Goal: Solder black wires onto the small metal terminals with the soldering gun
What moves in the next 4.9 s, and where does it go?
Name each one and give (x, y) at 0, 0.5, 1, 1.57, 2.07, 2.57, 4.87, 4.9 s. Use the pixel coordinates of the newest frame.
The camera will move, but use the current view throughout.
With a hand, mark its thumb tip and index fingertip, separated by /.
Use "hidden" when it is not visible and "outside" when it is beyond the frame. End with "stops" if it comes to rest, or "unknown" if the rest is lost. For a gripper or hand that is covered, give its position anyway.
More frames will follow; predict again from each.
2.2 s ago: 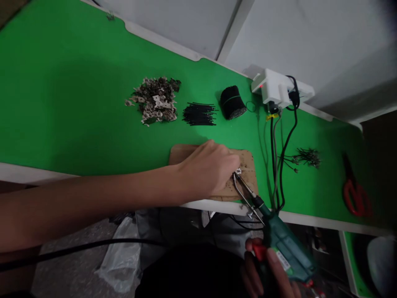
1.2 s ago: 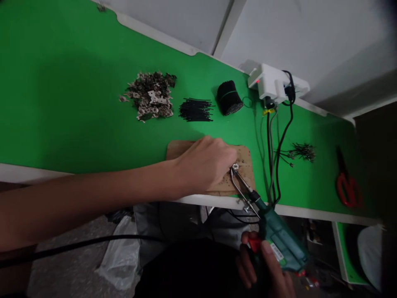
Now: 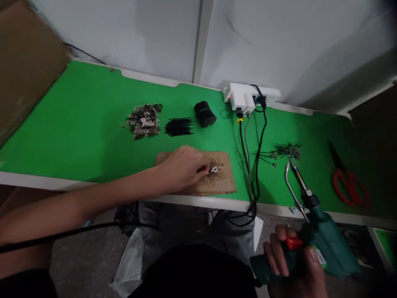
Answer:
green soldering gun: (323, 240) (355, 215) (374, 216) (395, 217) (369, 203) (366, 188) hidden hidden
black wire with metal terminal: (212, 170) (208, 170) (208, 168) (240, 159) (268, 152) (268, 152) hidden hidden
left hand: (206, 169)/(203, 175) (204, 172)/(207, 172) (201, 172)/(196, 175) (293, 142)/(284, 144) (218, 97)/(213, 101) (257, 151)/(253, 151) (176, 124)/(178, 127) (176, 124)/(178, 126)
right hand: (309, 247)/(288, 238) (375, 210)/(352, 198) unknown

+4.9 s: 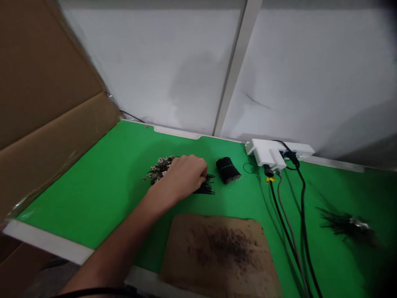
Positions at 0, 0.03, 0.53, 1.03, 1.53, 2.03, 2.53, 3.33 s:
left hand: (200, 176)/(201, 179) (199, 176)/(201, 179) (208, 185)/(207, 193) (207, 168)/(205, 169) (220, 267)/(220, 277) (223, 248)/(232, 240) (234, 185)/(224, 162) (245, 219)/(222, 183)

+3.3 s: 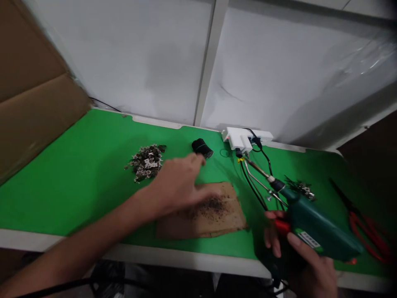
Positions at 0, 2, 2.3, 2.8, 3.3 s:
green soldering gun: (310, 228) hidden hidden hidden (303, 213)
left hand: (219, 191)/(201, 166) (163, 148)/(165, 146) (162, 153)/(163, 157) (162, 152)/(163, 147) (165, 143)/(166, 147)

